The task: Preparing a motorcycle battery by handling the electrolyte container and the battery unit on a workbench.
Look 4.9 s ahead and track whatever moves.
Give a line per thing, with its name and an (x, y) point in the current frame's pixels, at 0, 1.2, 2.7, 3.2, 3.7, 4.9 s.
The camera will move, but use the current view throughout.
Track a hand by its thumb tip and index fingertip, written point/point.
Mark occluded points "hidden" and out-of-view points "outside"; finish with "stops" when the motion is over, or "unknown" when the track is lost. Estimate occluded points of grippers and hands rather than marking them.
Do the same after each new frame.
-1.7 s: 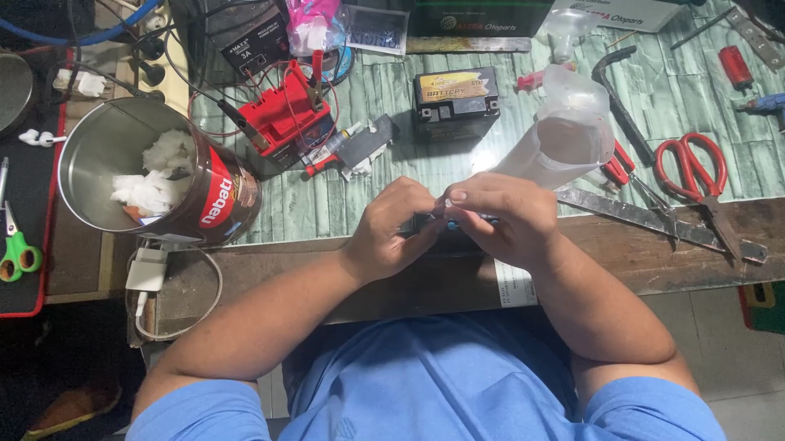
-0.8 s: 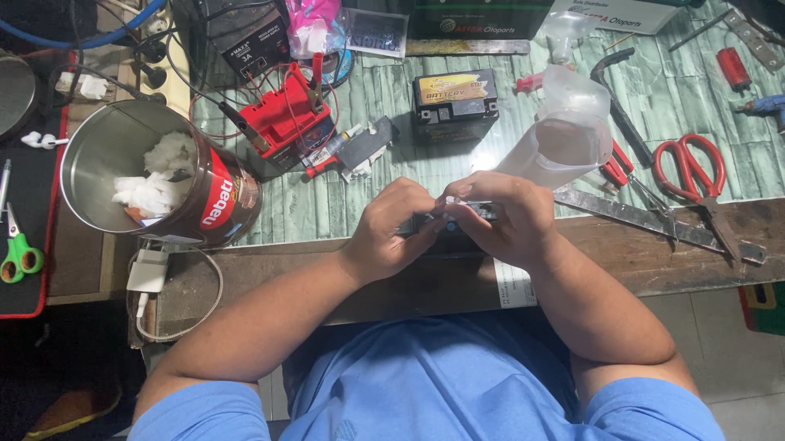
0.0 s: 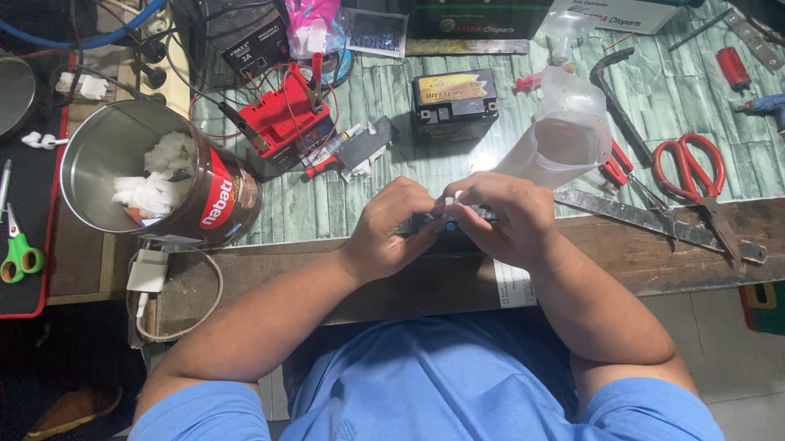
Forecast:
small clear syringe with white plunger: (446, 205) (447, 205) (447, 209) (473, 229) (599, 105) (580, 104)
left hand: (445, 220)/(444, 216) (447, 220)/(446, 217) (448, 222)/(445, 221) (471, 240)/(473, 228) (599, 129)/(611, 100) (577, 131)/(592, 97)
right hand: (447, 208)/(455, 203) (450, 207)/(459, 202) (448, 211)/(458, 205) (469, 230)/(471, 226) (590, 70)/(625, 78) (582, 115)/(586, 103)

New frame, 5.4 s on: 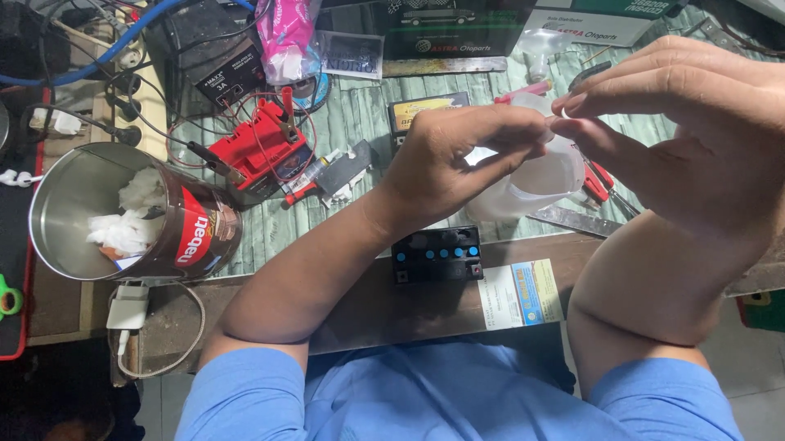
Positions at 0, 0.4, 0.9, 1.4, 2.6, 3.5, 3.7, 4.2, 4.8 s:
left hand: (536, 157)/(548, 128) (535, 151)/(541, 131) (534, 147)/(539, 137) (534, 152)/(541, 138) (534, 155)/(539, 142) (537, 158)/(538, 144) (537, 159)/(539, 144) (536, 159)/(541, 145) (536, 159)/(540, 137)
right hand: (549, 125)/(575, 107) (543, 114)/(570, 104) (538, 110)/(577, 96) (548, 91)/(582, 91) (569, 79)/(609, 82) (586, 67)/(616, 81) (583, 67)/(620, 80) (591, 66)/(628, 77) (574, 77)/(599, 86)

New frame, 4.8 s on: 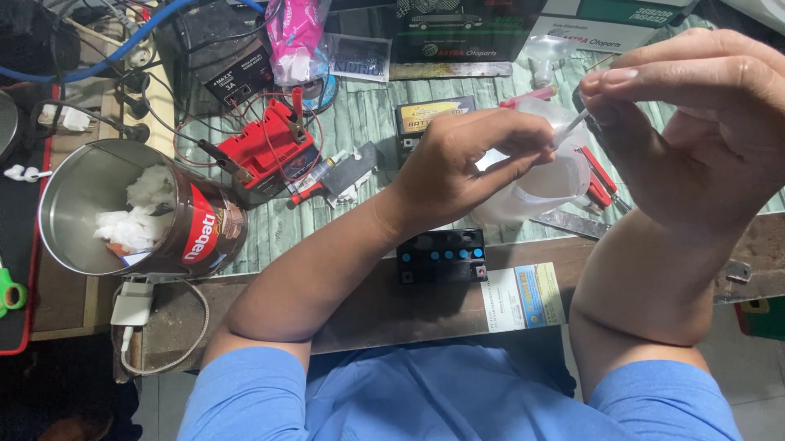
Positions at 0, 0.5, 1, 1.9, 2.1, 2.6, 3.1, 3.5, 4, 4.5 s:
small clear syringe with white plunger: (567, 132) (567, 148) (559, 176) (431, 233) (432, 231) (428, 234) stops
left hand: (544, 161)/(549, 139) (542, 163)/(552, 141) (523, 197)/(525, 188) (421, 241)/(428, 238) (422, 237)/(427, 241) (424, 242)/(429, 244) (418, 236)/(421, 239) (416, 234)/(427, 238) (416, 232)/(422, 237) (418, 233)/(418, 235)
right hand: (584, 80)/(609, 89) (584, 149)/(605, 140) (623, 166)/(654, 156) (443, 235)/(449, 217) (444, 234)/(453, 219) (441, 239)/(446, 228) (439, 239)/(439, 231) (442, 239)/(439, 231) (445, 237)/(438, 229) (443, 232)/(436, 227)

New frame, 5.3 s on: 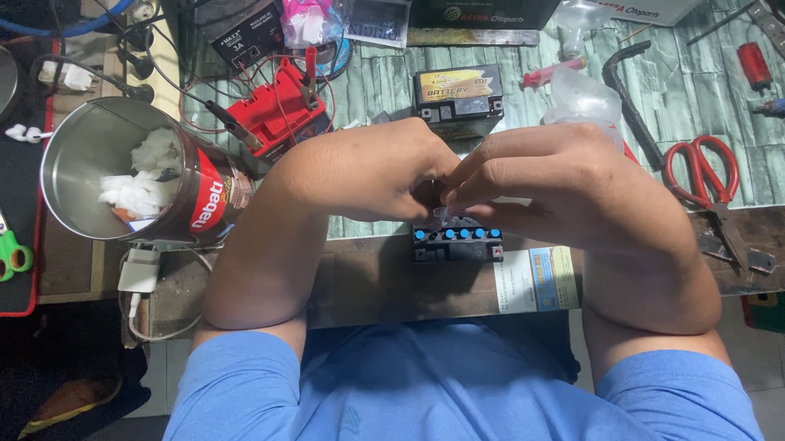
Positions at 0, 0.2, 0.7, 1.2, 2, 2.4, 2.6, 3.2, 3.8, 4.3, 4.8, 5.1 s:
small clear syringe with white plunger: (440, 212) (441, 212) (442, 211) (441, 212) (444, 215) (438, 214) (437, 215) (437, 216) (437, 219) (455, 219) (539, 160) (587, 122)
left hand: (430, 214)/(444, 217) (424, 211)/(440, 212) (425, 210)/(434, 212) (429, 210)/(438, 213) (423, 217)/(438, 222) (417, 216)/(428, 218) (420, 219)/(425, 219) (428, 225)/(431, 222) (425, 224)/(435, 224) (443, 226)/(452, 219) (529, 160)/(538, 159) (569, 138)/(589, 108)
right hand: (462, 212)/(453, 203) (463, 204)/(455, 202) (459, 212)/(453, 202) (456, 214)/(453, 202) (464, 220)/(456, 211) (461, 220)/(454, 209) (458, 217)/(452, 210) (460, 219)/(449, 214) (460, 222)/(448, 220) (481, 228)/(467, 218) (533, 175)/(552, 149) (569, 127)/(612, 107)

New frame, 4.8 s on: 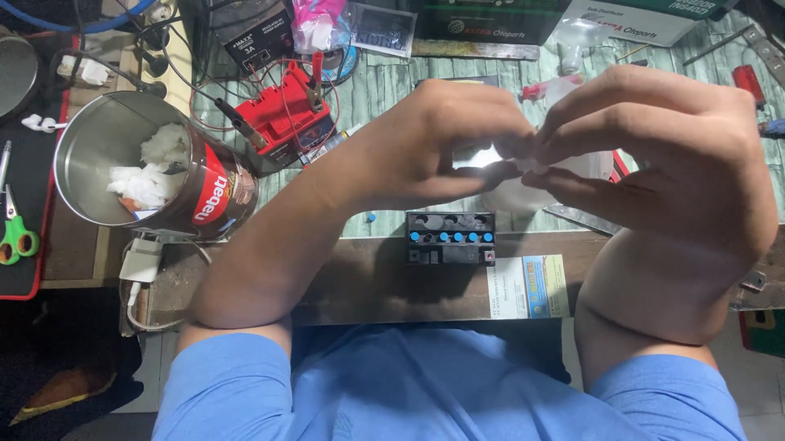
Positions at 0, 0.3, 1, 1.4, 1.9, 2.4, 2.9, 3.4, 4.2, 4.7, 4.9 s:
small clear syringe with white plunger: (527, 165) (572, 131) (547, 124) (551, 117) (547, 112) (547, 110) (545, 111) (544, 113) (543, 114) (544, 108) (544, 121)
left hand: (518, 165)/(526, 164) (556, 146)/(574, 118) (548, 150)/(548, 124) (549, 146)/(545, 126) (548, 139)/(548, 118) (547, 140)/(554, 115) (548, 140)/(555, 115) (548, 144)/(554, 112) (548, 145)/(560, 110) (544, 146)/(533, 130) (546, 155)/(525, 145)
right hand: (521, 179)/(539, 155) (556, 135)/(595, 117) (537, 115)/(566, 115) (535, 103)/(578, 104) (536, 74)/(571, 92) (536, 72)/(578, 94) (536, 75)/(573, 91) (528, 87)/(567, 92) (533, 87)/(572, 95) (520, 115)/(547, 94) (517, 134)/(527, 118)

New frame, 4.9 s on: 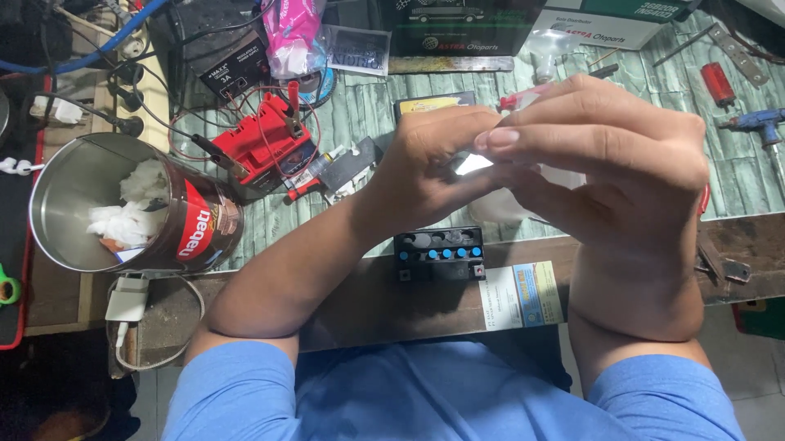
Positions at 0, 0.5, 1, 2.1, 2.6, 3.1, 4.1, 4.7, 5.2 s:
small clear syringe with white plunger: (519, 139) (521, 177) (522, 220) (428, 244) (428, 241) (428, 243) (422, 240) stops
left hand: (524, 172)/(503, 162) (528, 181)/(523, 159) (525, 192)/(512, 188) (428, 253)/(424, 250) (422, 245)/(420, 244) (423, 249)/(421, 249) (420, 247)/(418, 244) (410, 240)/(421, 247) (408, 238)/(417, 245)
right hand: (493, 155)/(501, 140) (515, 200)/(513, 165) (545, 247)/(544, 231) (440, 246)/(447, 241) (444, 243)/(451, 245) (440, 242)/(448, 244) (440, 242)/(428, 238) stops

